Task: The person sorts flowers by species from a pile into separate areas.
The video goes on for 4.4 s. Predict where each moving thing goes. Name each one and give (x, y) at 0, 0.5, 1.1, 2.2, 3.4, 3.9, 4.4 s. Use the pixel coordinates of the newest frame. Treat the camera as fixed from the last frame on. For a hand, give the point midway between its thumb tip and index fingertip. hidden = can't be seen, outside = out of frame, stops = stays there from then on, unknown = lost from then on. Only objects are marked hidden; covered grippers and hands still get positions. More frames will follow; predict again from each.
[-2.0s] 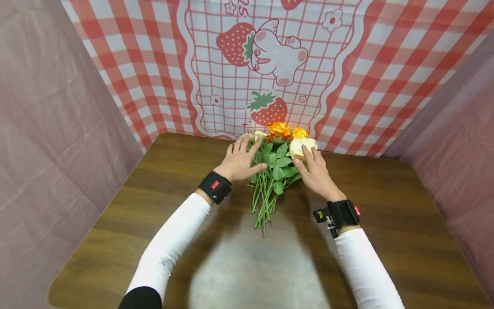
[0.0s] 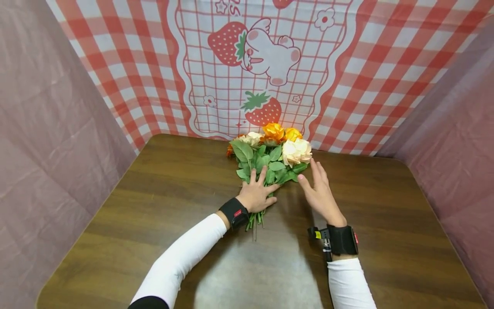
bunch of mixed flowers: (267, 164) (259, 164) (250, 165) hidden hidden (205, 164) hidden

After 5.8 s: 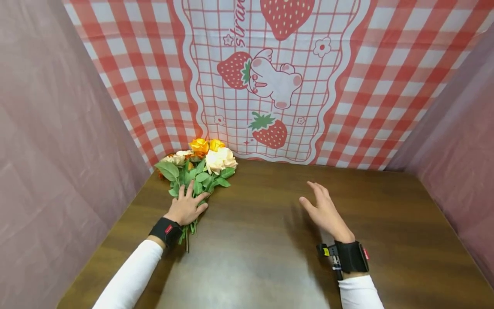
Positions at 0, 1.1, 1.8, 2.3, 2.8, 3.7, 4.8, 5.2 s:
cream sunflower: hidden hidden (170, 174) (169, 178) (170, 176) (173, 167) (189, 155) (230, 158)
left hand: (212, 197) (211, 201) (199, 198) (185, 202) (182, 204) (179, 194) (197, 184) (233, 188)

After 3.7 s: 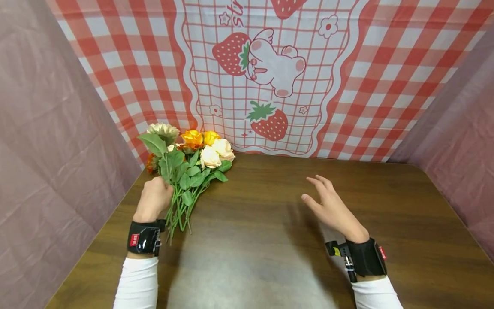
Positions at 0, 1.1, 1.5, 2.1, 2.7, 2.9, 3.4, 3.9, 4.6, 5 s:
cream sunflower: (164, 160) (183, 148) (228, 150) (254, 157) (285, 172) (282, 171) (285, 177) (303, 170) (344, 162) (357, 165)
left hand: (172, 191) (192, 179) (231, 183) (251, 193) (276, 211) (278, 213) (284, 218) (276, 210) (269, 207) (269, 209)
right hand: (309, 187) (303, 189) (298, 190) (288, 193) (280, 203) (281, 203) (284, 205) (304, 195) (340, 185) (358, 186)

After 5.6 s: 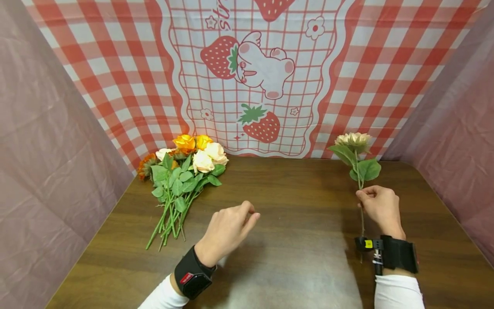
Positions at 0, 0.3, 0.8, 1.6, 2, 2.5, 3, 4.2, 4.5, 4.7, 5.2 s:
cream sunflower: (358, 174) (361, 178) (362, 188) (355, 187) stops
pale peach rose: hidden hidden hidden hidden hidden hidden (184, 180) (175, 161) (178, 154) (182, 152) (190, 150)
left hand: (261, 213) (259, 212) (256, 211) (254, 209) (222, 191) (177, 194) (174, 202) (168, 188) (171, 181) (176, 178) (184, 178)
right hand: (362, 191) (363, 196) (369, 206) (376, 201) (375, 191) (372, 189) (366, 188) (363, 189) (361, 188) (360, 186) (357, 181)

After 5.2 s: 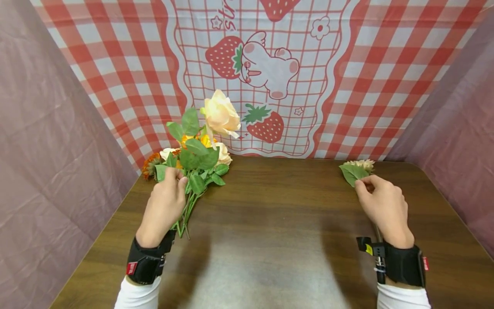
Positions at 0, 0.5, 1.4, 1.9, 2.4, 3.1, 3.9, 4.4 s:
pale peach rose: (194, 149) (188, 148) (199, 155) (230, 162) (259, 183) (280, 170) (300, 189) (296, 191)
left hand: (190, 177) (183, 180) (192, 188) (224, 197) (259, 211) (260, 204) (215, 180) (206, 180)
right hand: (362, 181) (356, 180) (346, 182) (315, 190) (269, 222) (280, 216) (307, 218) (303, 220)

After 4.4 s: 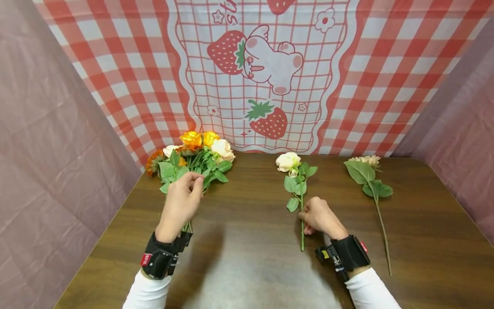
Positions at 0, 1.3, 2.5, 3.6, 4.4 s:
pale peach rose: (173, 172) (173, 172) (174, 174) (171, 173) (179, 151)
left hand: (208, 177) (193, 207) (188, 204) (176, 201) (179, 188)

